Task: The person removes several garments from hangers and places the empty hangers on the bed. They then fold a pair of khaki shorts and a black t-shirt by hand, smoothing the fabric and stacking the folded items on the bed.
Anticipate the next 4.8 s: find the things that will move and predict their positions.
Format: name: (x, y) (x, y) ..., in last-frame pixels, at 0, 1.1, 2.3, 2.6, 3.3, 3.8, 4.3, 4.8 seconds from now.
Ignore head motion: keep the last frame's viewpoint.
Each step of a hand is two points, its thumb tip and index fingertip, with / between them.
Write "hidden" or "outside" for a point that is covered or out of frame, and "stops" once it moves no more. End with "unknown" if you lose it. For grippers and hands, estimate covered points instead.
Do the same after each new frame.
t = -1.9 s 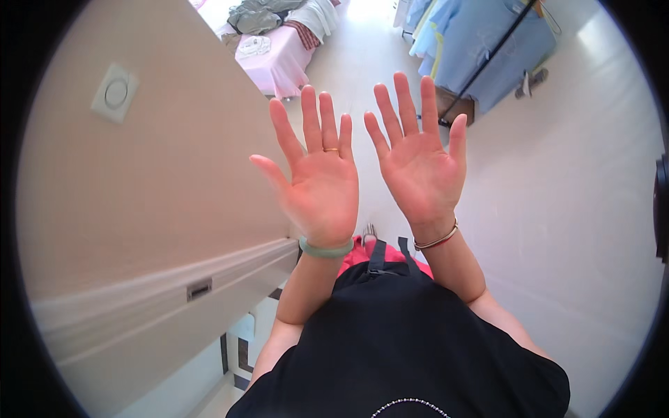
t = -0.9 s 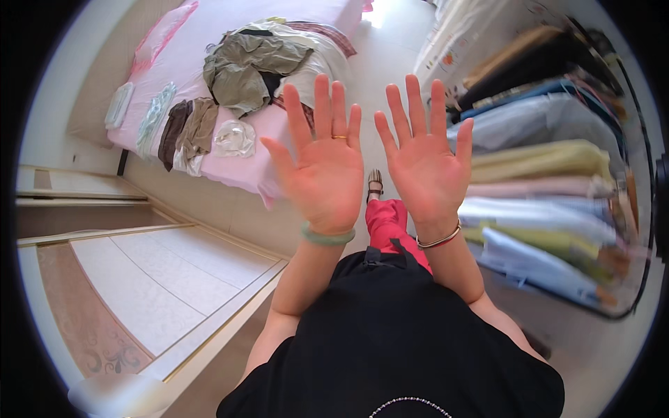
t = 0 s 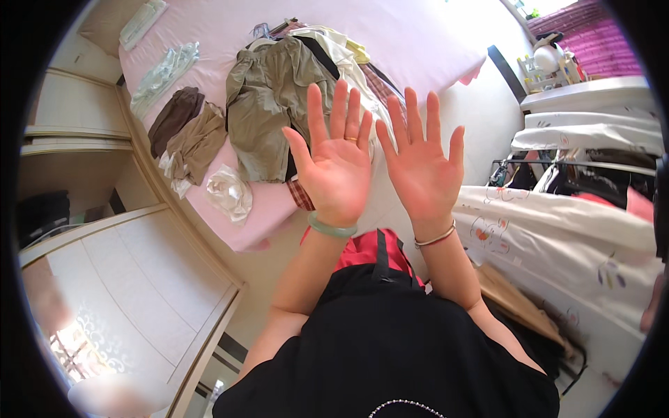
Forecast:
khaki shorts: (270, 102) (270, 102) (292, 96) (304, 111) (344, 128) (348, 112) (344, 114) (374, 130)
cream plastic hanger: (261, 43) (261, 43) (263, 49) (278, 59) (357, 89) (385, 44) outside (425, 22)
left hand: (281, 129)/(315, 86) (257, 46)/(262, 38) (258, 65)/(250, 56) (270, 80)/(264, 71) (343, 128)/(328, 127) (344, 103)/(330, 97) (398, 68)/(384, 55) (405, 73)/(401, 83)
right hand: (464, 124)/(433, 90) (319, 9)/(300, 17) (275, 54)/(278, 47) (292, 65)/(292, 58) (382, 89)/(385, 87) (410, 58)/(406, 58) (406, 19)/(400, 23) (428, 35)/(425, 38)

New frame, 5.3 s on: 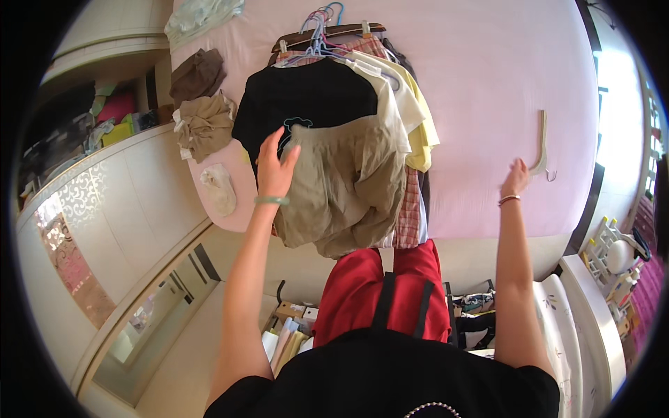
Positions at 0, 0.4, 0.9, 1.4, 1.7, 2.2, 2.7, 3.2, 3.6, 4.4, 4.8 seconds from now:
black t-shirt with bear print: (303, 102) (289, 97) (281, 128) (312, 163) (333, 174) (340, 174) (367, 214) stops
gray wire hanger: (308, 59) (300, 58) (255, 116) (293, 198) (273, 235) (453, 148) (520, 155) stops
white crew-neck t-shirt: (387, 99) (387, 99) (387, 99) (387, 99) (387, 99) (387, 99) (387, 99) (387, 99) (322, 113) (314, 142) (334, 155)
gray wire hanger: hidden hidden hidden (311, 61) (311, 61) (311, 61) (311, 61) (311, 61) (308, 59) (299, 137) (312, 143)
left hand: (298, 146)/(283, 129) (287, 121)/(282, 109) (256, 129)/(229, 115) (247, 170)/(247, 154) (249, 172)/(257, 161) (325, 217)/(334, 207) (336, 174)/(328, 155) (313, 129)/(307, 119) (292, 105)/(280, 96) (264, 136)/(268, 128) (320, 168)/(317, 134)
right hand: (517, 157)/(516, 157) (326, 69)/(332, 56) (311, 116)/(298, 110) (342, 199)/(343, 193) (355, 230)/(352, 221) (532, 143)/(502, 120) (536, 157)/(530, 155) (512, 138)/(511, 136) (322, 62)/(332, 54) (356, 156)/(352, 149) (380, 164)/(370, 163)

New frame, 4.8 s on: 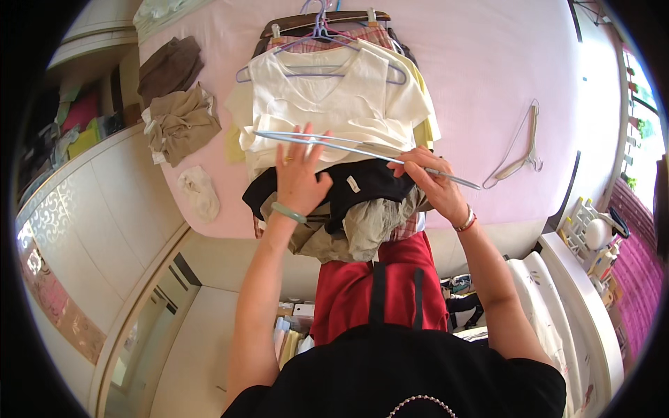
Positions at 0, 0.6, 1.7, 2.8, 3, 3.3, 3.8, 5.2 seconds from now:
gray wire hanger: (355, 147) (514, 137) (501, 150) (468, 126) (468, 126) (468, 126) (468, 126) hidden
white V-neck sleeveless top: (324, 104) (324, 104) (324, 104) (316, 108) (311, 114) (306, 113) (300, 127) (339, 115)
purple wire hanger: (321, 59) (321, 59) (321, 59) (311, 63) (309, 75) (311, 98) (322, 113) (477, 111)
left hand: (326, 166)/(324, 130) (359, 205)/(364, 191) (366, 212)/(371, 198) (314, 138)/(315, 129) (272, 110)/(261, 102) (244, 93)/(236, 94) (271, 112)/(265, 101) (401, 158)/(409, 151)
right hand: (408, 165)/(395, 164) (533, 149)/(520, 136) (517, 163)/(511, 166) (336, 49)/(341, 44) (326, 70)/(328, 68) (341, 105)/(338, 100) (345, 124)/(342, 116) (510, 116)/(490, 106)

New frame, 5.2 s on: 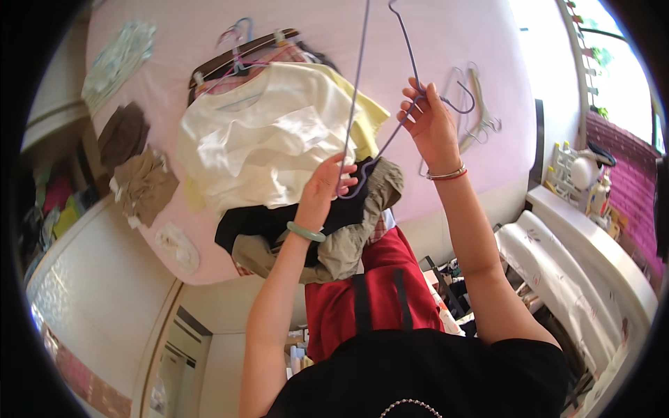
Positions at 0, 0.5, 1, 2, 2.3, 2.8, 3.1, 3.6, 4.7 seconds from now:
purple wire hanger: (385, 94) (451, 121) (464, 121) (448, 107) stops
cream short-sleeve blouse: (267, 110) (267, 110) (267, 110) (267, 110) (250, 116) (246, 122) (249, 117) (264, 133) (268, 130)
gray wire hanger: (240, 101) (240, 101) (240, 101) (246, 95) (231, 94) (230, 91) (228, 97) (249, 118) (241, 93)
left hand: (333, 166)/(344, 155) (411, 176)/(404, 161) (431, 152)/(429, 144) (217, 101)/(214, 93) (213, 116)/(197, 106) (218, 127)/(195, 116) (223, 120)/(198, 102) (205, 143)/(214, 126) (228, 147)/(251, 122)
right hand: (435, 86)/(412, 83) (478, 123)/(467, 121) (482, 132)/(474, 135) (244, 63)/(250, 65) (239, 88)/(251, 82) (236, 99)/(246, 89) (242, 99)/(253, 100) (287, 100)/(292, 107) (268, 71)/(254, 78)

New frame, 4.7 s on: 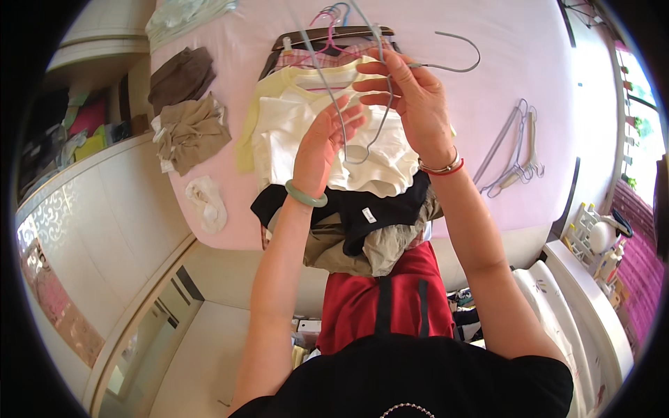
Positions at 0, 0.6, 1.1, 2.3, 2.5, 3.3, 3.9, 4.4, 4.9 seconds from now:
gray wire hanger: (358, 68) (506, 150) (497, 149) hidden hidden hidden hidden hidden hidden
pale yellow t-shirt: (303, 84) (303, 84) (303, 84) (303, 84) (317, 90) (325, 99) (352, 99) stops
pink wire hanger: (328, 54) (328, 54) (328, 54) (324, 54) (323, 63) (320, 87) (297, 61) (434, 80) (503, 148)
left hand: (324, 113)/(345, 99) (478, 181)/(473, 172) (486, 176)/(481, 173) (302, 68)/(312, 64) (292, 70)/(294, 66) (273, 98)/(277, 86) (262, 83)/(293, 67) (401, 111)/(406, 100) (478, 167)/(472, 159)
right hand: (396, 58)/(373, 59) (519, 155)/(511, 152) (512, 157)/(505, 157) (342, 47)/(339, 51) (329, 47)/(335, 47) (354, 79)/(356, 80) (361, 53)/(350, 56) (478, 71)/(460, 72) (523, 152)/(515, 152)

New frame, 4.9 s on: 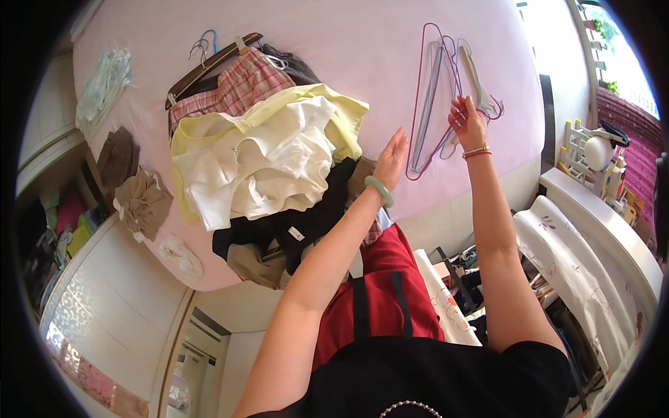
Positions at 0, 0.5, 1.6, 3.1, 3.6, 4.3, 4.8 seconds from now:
pink plaid pants: (232, 89) (232, 89) (232, 89) (222, 127) (224, 131) (208, 136) (221, 132)
metal clip hanger: (206, 70) (206, 70) (206, 70) (219, 143) (228, 149) (211, 144) (353, 56)
left hand: (405, 137)/(402, 128) (423, 122)/(425, 121) (189, 96)/(204, 84) (187, 175)/(181, 162) (197, 186)/(188, 172) (165, 173)/(157, 154) (267, 92)/(295, 70)
right hand: (467, 96)/(458, 99) (461, 106)/(454, 109) (262, 39)/(267, 40) (272, 112)/(266, 97) (281, 123)/(272, 108) (283, 117)/(278, 101) (389, 114)/(383, 104)

